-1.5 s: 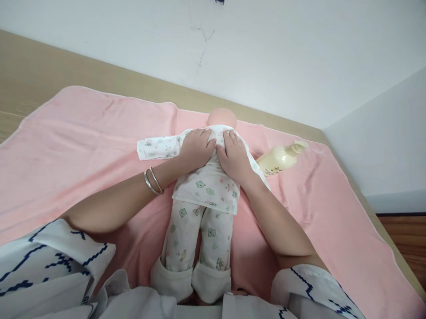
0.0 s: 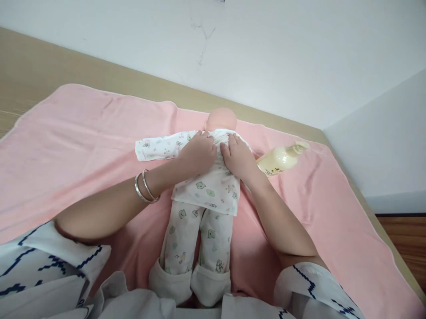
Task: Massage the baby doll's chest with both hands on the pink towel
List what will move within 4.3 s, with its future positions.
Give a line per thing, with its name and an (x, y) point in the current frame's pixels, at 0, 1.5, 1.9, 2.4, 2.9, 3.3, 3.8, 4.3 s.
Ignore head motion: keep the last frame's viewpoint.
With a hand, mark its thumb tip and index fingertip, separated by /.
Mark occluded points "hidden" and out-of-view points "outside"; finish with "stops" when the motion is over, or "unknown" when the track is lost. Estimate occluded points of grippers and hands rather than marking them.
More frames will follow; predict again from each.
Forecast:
left hand: (213, 145)/(211, 153) (208, 136)/(212, 136) (208, 137)/(212, 137) (208, 136)/(214, 139) (210, 137)/(211, 141) (209, 138)/(211, 141) (248, 116)/(258, 122) (283, 110)/(308, 124)
right hand: (222, 143)/(226, 135) (224, 144)/(224, 125) (220, 146)/(219, 127) (216, 151)/(215, 134) (217, 148)/(217, 131) (212, 152)/(215, 135) (296, 126)/(292, 104) (291, 110)/(273, 134)

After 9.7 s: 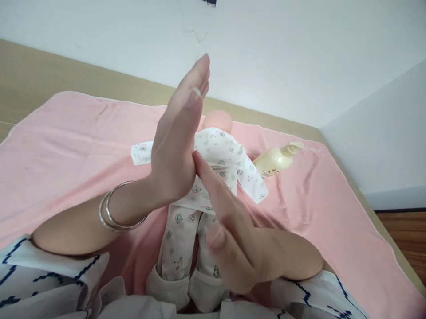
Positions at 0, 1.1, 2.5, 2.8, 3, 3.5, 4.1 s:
left hand: (193, 89)/(210, 57) (202, 140)/(208, 137) (206, 145)/(210, 152) unknown
right hand: (189, 224)/(186, 153) (206, 159)/(206, 142) (216, 148)/(221, 138) (212, 156)/(214, 148) (216, 148)/(213, 149) (213, 156)/(214, 146) (215, 148)/(220, 136)

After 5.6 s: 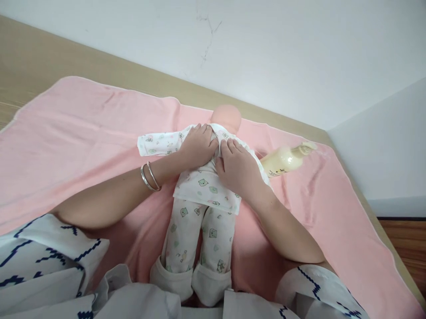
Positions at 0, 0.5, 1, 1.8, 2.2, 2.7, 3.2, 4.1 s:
left hand: (212, 137)/(212, 142) (214, 141)/(217, 145) (214, 139)/(215, 143) (214, 135)/(215, 137) (216, 143)/(220, 144) (214, 137)/(216, 137) (215, 137)/(215, 135) (213, 139)/(215, 148)
right hand: (219, 154)/(220, 140) (223, 144)/(225, 133) (225, 146)/(221, 141) (222, 145)/(223, 134) (222, 146)/(225, 132) (224, 144)/(221, 134) (224, 142)/(226, 129) (221, 150)/(226, 133)

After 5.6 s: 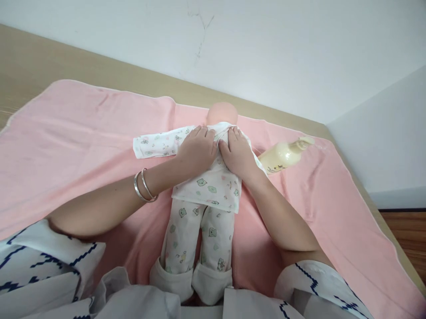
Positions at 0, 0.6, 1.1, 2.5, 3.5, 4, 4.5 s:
left hand: (214, 140)/(213, 141) (210, 136)/(210, 141) (214, 142)/(214, 146) (211, 134)/(213, 133) (210, 135)/(211, 132) (225, 123)/(235, 122) (299, 97)/(321, 133)
right hand: (220, 139)/(226, 128) (218, 152)/(218, 142) (224, 140)/(224, 136) (233, 139)/(230, 118) (225, 142)/(224, 124) (276, 138)/(263, 107) (301, 105)/(285, 109)

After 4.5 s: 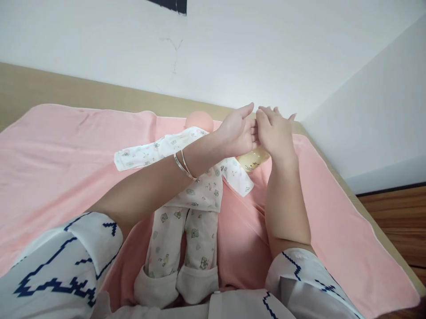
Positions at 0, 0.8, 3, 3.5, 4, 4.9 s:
left hand: (253, 102)/(278, 129) (187, 86)/(215, 102) (179, 91)/(217, 90) unknown
right hand: (259, 108)/(251, 112) (244, 123)/(250, 121) (179, 230)/(168, 141) (223, 183)/(212, 107) (151, 241)/(162, 152) (196, 145)/(208, 132)

